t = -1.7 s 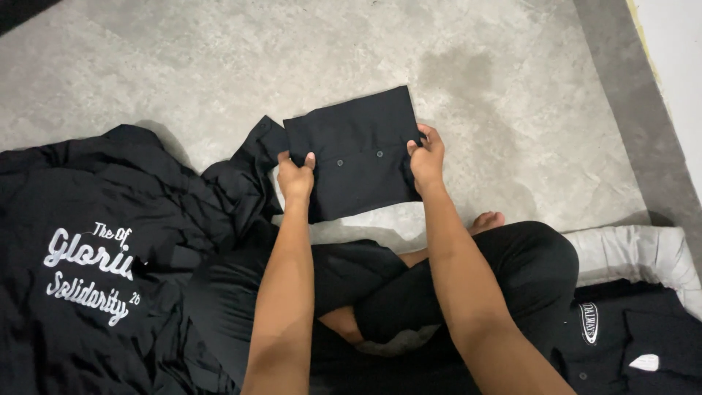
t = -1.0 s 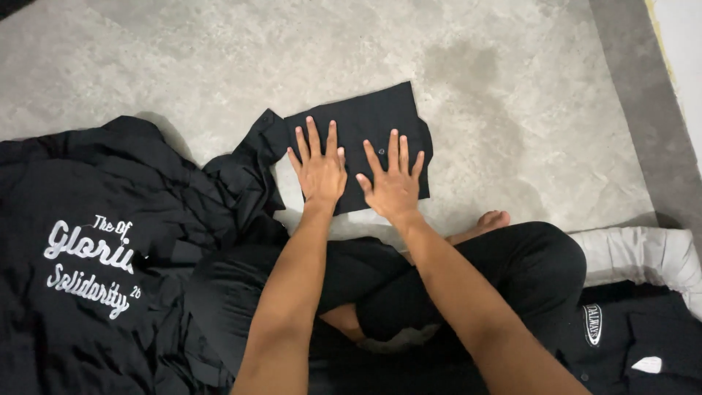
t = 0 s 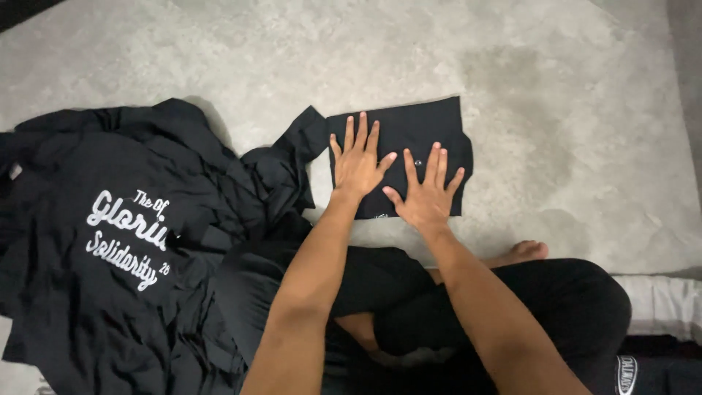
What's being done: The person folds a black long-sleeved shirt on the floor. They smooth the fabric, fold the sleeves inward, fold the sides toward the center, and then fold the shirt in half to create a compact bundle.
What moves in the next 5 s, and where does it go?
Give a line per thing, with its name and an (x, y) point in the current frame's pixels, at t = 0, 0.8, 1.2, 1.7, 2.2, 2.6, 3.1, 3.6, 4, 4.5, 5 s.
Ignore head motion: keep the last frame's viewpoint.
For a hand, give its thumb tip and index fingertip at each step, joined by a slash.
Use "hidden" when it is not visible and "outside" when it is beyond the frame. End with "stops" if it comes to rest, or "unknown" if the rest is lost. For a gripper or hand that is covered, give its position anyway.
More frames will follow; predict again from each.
folded black collared shirt: (397, 157) (419, 159) (399, 151) (394, 141) (413, 168) (406, 185) (400, 188) (401, 183) (402, 180) stops
left hand: (395, 156)/(377, 124) (402, 199)/(391, 151) (390, 194)/(376, 145) (404, 181)/(408, 160) (372, 153)/(377, 157) (344, 150)/(338, 148) (346, 150)/(349, 143) (359, 134)/(354, 134) stops
right hand: (384, 190)/(406, 153) (473, 172)/(482, 164) (442, 184)/(457, 187) (458, 162)/(440, 174) (473, 169)/(478, 139) (464, 149)/(459, 140) (468, 157)/(464, 150) (457, 147)/(457, 143) (458, 149)/(459, 141) (459, 150)/(460, 144) (451, 151)/(457, 145)

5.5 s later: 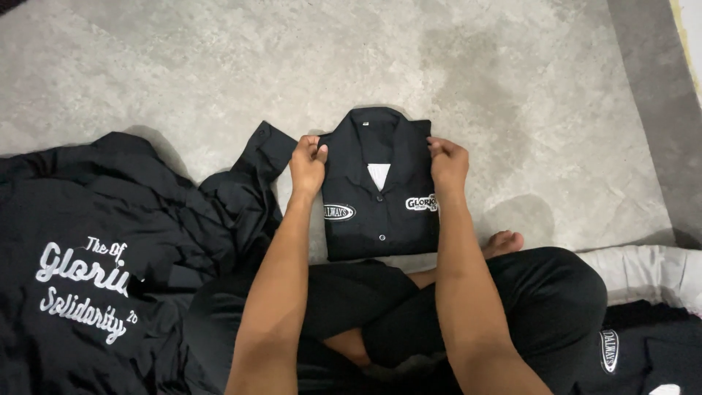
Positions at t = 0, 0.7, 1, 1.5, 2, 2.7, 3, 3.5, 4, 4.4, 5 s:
right hand: (434, 145)/(428, 140) (429, 141)/(437, 131) (426, 145)/(429, 146) (426, 147)/(425, 136) (420, 132)/(420, 129) (428, 126)/(430, 125) (426, 125)/(433, 126) (427, 144)/(432, 144) (432, 134)/(434, 140) (433, 135)/(438, 133) (383, 168)/(405, 138)

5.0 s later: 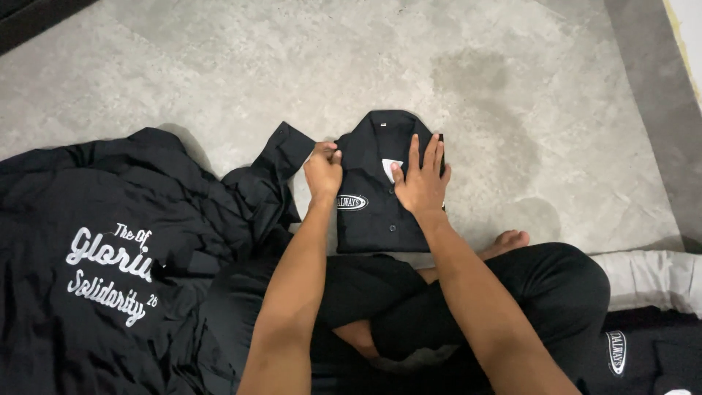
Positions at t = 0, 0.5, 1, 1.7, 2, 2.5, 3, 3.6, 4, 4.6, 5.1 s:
folded black collared shirt: (391, 185) (390, 186) (391, 187) (390, 191) (388, 175) (388, 169) (388, 169) (386, 162) (386, 167) (384, 173) (438, 174)
left hand: (337, 153)/(335, 150) (335, 148)/(333, 143) (393, 182)/(378, 149) (385, 183)/(379, 153) (376, 163)/(372, 134) (396, 197)/(374, 157) (393, 204)/(372, 165) (344, 176)/(326, 166) (355, 172)/(343, 169) (352, 182)/(344, 161) (398, 182)/(393, 169)
right hand: (393, 166)/(415, 138) (393, 165)/(414, 138) (381, 174)/(388, 145) (374, 221)/(385, 185) (370, 200)/(378, 164) (387, 190)/(400, 159) (387, 190)/(406, 160) (434, 165)/(450, 156) (422, 156)/(427, 166) (431, 165)/(435, 160) (501, 156)/(498, 149)

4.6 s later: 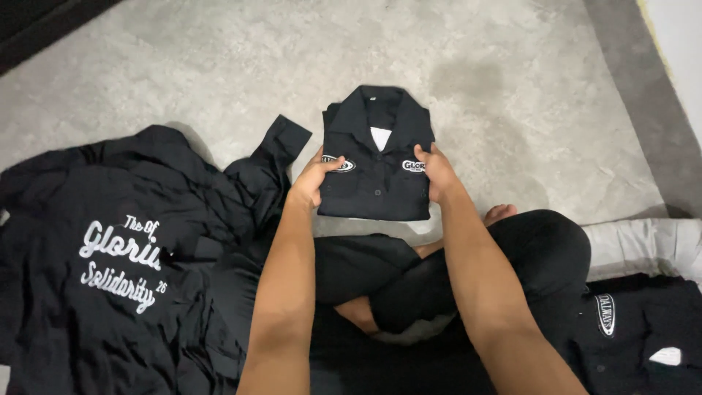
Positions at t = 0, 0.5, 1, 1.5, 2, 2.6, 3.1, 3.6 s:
folded black collared shirt: (376, 157) (425, 153) (663, 228) (668, 369) (666, 375) (660, 365) stops
left hand: (344, 163)/(336, 145) (386, 159)/(382, 149) (652, 228)/(646, 200) (674, 357)/(667, 312) (650, 365)/(665, 315) outside outside outside
right hand: (419, 146)/(424, 142) (480, 127)/(479, 123) outside outside outside outside outside outside

